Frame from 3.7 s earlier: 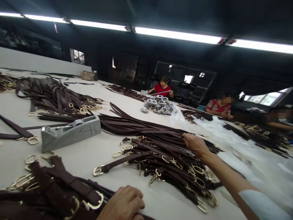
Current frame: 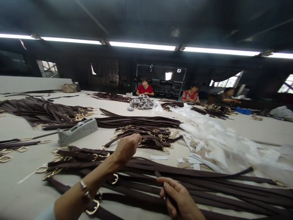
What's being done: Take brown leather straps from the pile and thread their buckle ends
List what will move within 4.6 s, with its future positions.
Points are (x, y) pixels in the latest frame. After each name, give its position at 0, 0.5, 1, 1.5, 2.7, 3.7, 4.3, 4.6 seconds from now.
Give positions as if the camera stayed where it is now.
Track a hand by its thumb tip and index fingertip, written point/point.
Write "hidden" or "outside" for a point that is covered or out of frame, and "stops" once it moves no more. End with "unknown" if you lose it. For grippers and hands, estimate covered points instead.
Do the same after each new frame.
long brown leather strap: (171, 200) (156, 216) outside outside (182, 211) (189, 219) outside outside
short brown strap with gold buckle: (138, 143) (141, 196) (146, 215) outside outside outside outside outside
left hand: (139, 142)/(142, 144) (117, 216)/(122, 217) (149, 187)/(153, 193) (153, 197)/(157, 198) outside outside outside outside
right hand: (165, 181)/(157, 182) (147, 174)/(140, 180) outside (169, 206)/outside (199, 191)/(185, 186) outside outside outside

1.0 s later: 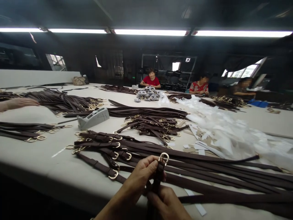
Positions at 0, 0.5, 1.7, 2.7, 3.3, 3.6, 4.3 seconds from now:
long brown leather strap: (155, 202) (185, 198) (187, 179) (193, 186) (175, 193) (183, 206) (170, 195)
short brown strap with gold buckle: (157, 181) (155, 183) (172, 202) (173, 201) (172, 207) (176, 208) (167, 208)
left hand: (160, 160)/(163, 166) (164, 167)/(166, 170) (183, 189)/(176, 196) (182, 192)/(177, 196) (180, 196)/(175, 194) (186, 210)/(176, 202) (178, 205)/(172, 197)
right hand: (146, 191)/(144, 201) (177, 175)/(173, 190) (204, 165)/(190, 163) (187, 186)/(184, 189) (182, 198)/(172, 186) (182, 196)/(183, 200) (177, 198)/(172, 185)

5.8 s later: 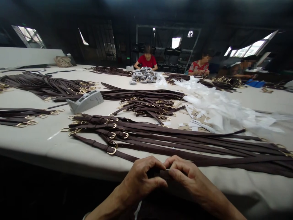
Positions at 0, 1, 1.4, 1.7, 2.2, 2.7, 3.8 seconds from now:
long brown leather strap: (167, 174) (170, 174) (169, 171) (168, 175) (169, 174) (165, 169) (160, 173)
short brown strap with gold buckle: (155, 174) (154, 174) (148, 166) (153, 167) (146, 175) (148, 177) (148, 177)
left hand: (168, 184)/(165, 171) (160, 185)/(164, 173) (147, 156)/(143, 163) (159, 172)/(149, 174) (144, 163)/(133, 172) (167, 178)/(167, 172) (158, 184)/(159, 173)
right hand: (169, 169)/(176, 183) (162, 181)/(163, 172) (161, 175)/(161, 166) (161, 179)/(156, 170) (173, 181)/(172, 174) (170, 178)/(173, 171) (155, 176)/(166, 187)

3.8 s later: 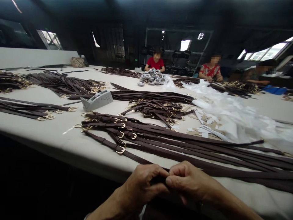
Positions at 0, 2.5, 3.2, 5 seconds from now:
long brown leather strap: (167, 178) (180, 127) hidden hidden
short brown strap with gold buckle: (157, 180) (108, 115) hidden hidden
long brown leather strap: hidden hidden (165, 99) (266, 202)
left hand: (168, 189)/(169, 178) (133, 109)/(135, 107) (138, 105)/(140, 106) unknown
right hand: (165, 180)/(176, 193) (206, 107)/(203, 109) (162, 100)/(164, 99) outside

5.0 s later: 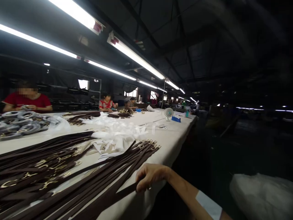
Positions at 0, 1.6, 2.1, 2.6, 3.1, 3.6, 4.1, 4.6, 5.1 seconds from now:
long brown leather strap: (126, 192) hidden (79, 202) outside outside outside outside outside outside

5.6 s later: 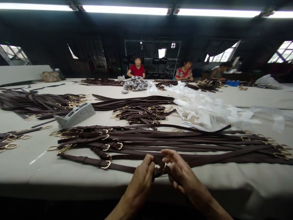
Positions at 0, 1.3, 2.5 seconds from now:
long brown leather strap: (171, 174) (180, 169) (195, 175)
short brown strap with gold buckle: (154, 175) (165, 190) (178, 192)
left hand: (157, 163)/(160, 165) (173, 174)/(172, 188) (187, 180)/(190, 178)
right hand: (164, 165)/(161, 155) (179, 165)/(174, 165) (192, 173)/(185, 174)

